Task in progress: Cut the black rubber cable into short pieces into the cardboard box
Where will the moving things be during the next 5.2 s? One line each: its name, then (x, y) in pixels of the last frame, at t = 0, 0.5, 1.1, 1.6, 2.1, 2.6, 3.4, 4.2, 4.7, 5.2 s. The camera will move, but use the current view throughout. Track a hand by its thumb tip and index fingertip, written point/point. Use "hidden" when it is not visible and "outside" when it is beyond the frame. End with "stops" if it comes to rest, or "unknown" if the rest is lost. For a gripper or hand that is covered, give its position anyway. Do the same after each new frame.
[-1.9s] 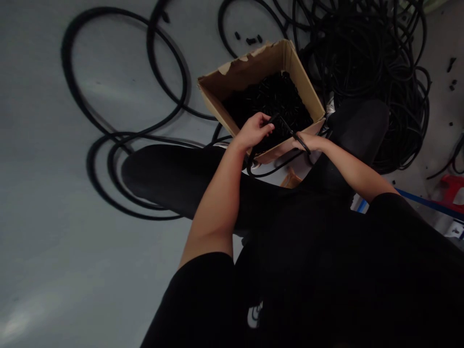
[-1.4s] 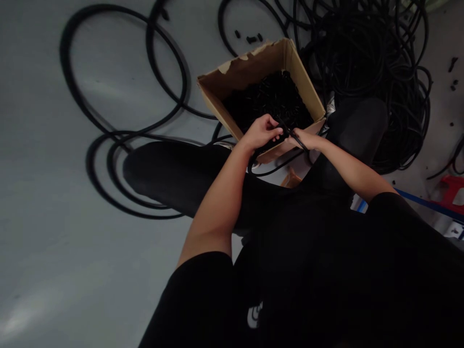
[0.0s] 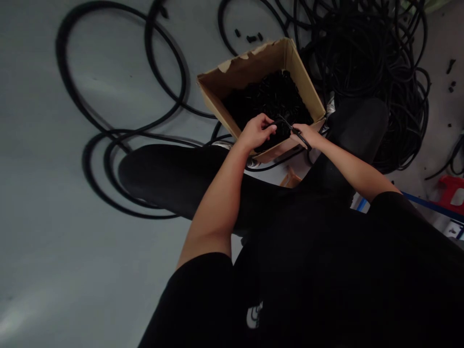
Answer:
left hand: (282, 125)/(271, 125) (278, 129)/(271, 126) (285, 137)/(277, 130) (286, 137)/(279, 131) (282, 134)/(276, 129) (281, 132)/(274, 128) (285, 133)/(276, 123) (288, 132)/(278, 127) (286, 130)/(275, 123) (283, 131)/(275, 126)
right hand: (289, 136)/(293, 135) (289, 140)/(295, 138) (285, 144)/(287, 137) (283, 142)/(285, 137) (280, 140)/(285, 137) (282, 140)/(289, 138) (283, 144)/(284, 138) (281, 143)/(281, 138) (279, 139)/(286, 137) (281, 141)/(286, 140)

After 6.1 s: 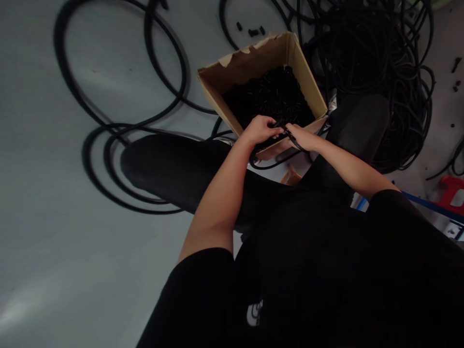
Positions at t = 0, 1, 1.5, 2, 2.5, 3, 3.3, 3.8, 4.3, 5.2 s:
left hand: (286, 132)/(278, 132) (289, 125)/(281, 125) (285, 123)/(280, 124) (283, 123)/(279, 129) (281, 123)/(277, 130) (282, 125)/(276, 130) (282, 126)/(278, 125) (284, 131)/(278, 121) (285, 122)/(276, 120) (289, 122)/(277, 127)

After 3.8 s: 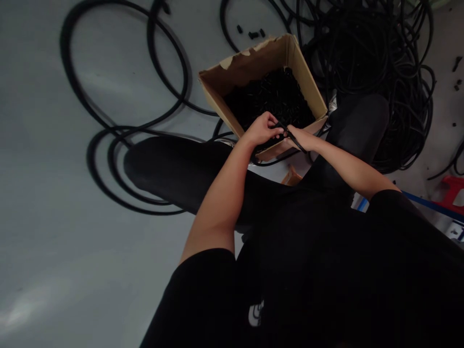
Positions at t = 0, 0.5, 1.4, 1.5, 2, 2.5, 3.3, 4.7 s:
black scissors: (289, 133) (291, 131) (292, 130) (291, 129) (293, 131) (293, 131) (294, 122) (294, 126)
left hand: (284, 132)/(278, 122) (284, 123)/(276, 120) (289, 123)/(277, 128) (287, 122)/(277, 129) (286, 122)/(277, 130) (282, 124)/(276, 129) (285, 121)/(280, 124) (280, 125)/(278, 129)
right hand: (283, 141)/(284, 137) (281, 138)/(284, 135) (284, 138)/(284, 133) (285, 137)/(285, 133) (287, 138)/(287, 136) (289, 139)/(289, 138) (275, 130)/(285, 128) (285, 132)/(289, 131)

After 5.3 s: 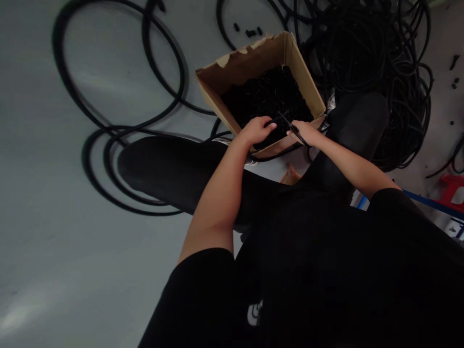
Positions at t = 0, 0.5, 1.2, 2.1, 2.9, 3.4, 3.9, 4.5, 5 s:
right hand: (286, 135)/(290, 133) (291, 138)/(291, 137) (293, 139)/(292, 140) (288, 141)/(287, 137) (275, 123)/(286, 125) unknown

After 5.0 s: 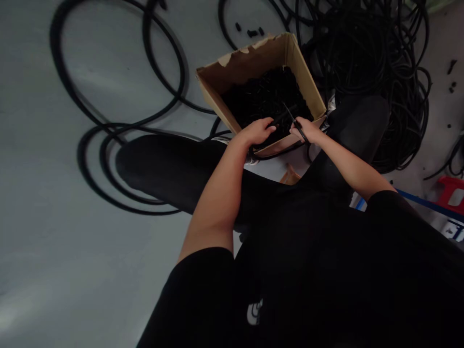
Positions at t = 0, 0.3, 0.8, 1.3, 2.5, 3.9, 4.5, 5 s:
black scissors: (296, 122) (296, 124) (296, 126) (296, 127) (292, 130) (292, 132) stops
left hand: (275, 130)/(277, 128) (276, 134)/(280, 131) (277, 137)/(281, 133) (273, 134)/(276, 132) (280, 133)/(277, 136) (276, 133)/(275, 136) (275, 132)/(274, 135) (282, 132)/(281, 139)
right hand: (283, 130)/(291, 128) (286, 134)/(289, 127) (291, 135)/(293, 130) (293, 134)/(294, 131) (286, 138)/(288, 133) (294, 138)/(290, 138) (292, 140)/(290, 138) (286, 143)/(287, 137)

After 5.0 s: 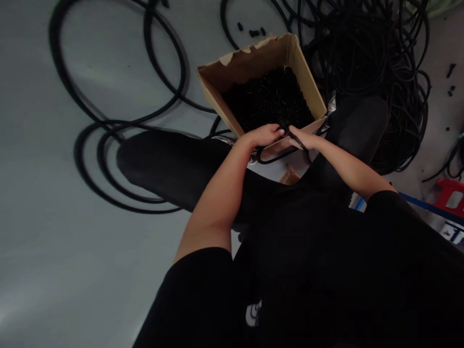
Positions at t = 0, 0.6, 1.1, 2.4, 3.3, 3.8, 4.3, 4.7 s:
black scissors: (291, 134) (291, 131) (293, 129) (295, 122) stops
long black rubber cable: (259, 156) (259, 155) (253, 153) (258, 151) (265, 149) (265, 147) (258, 151) (256, 151)
left hand: (283, 133)/(281, 139) (284, 128)/(280, 133) (278, 127)/(278, 123) (280, 125)/(278, 128) (279, 105)/(284, 125) (275, 93)/(283, 108) (285, 110)/(282, 113) (285, 112)/(282, 114)
right hand: (287, 143)/(287, 137) (288, 138)/(289, 138) (290, 138)/(291, 136) (279, 128)/(288, 126) unknown

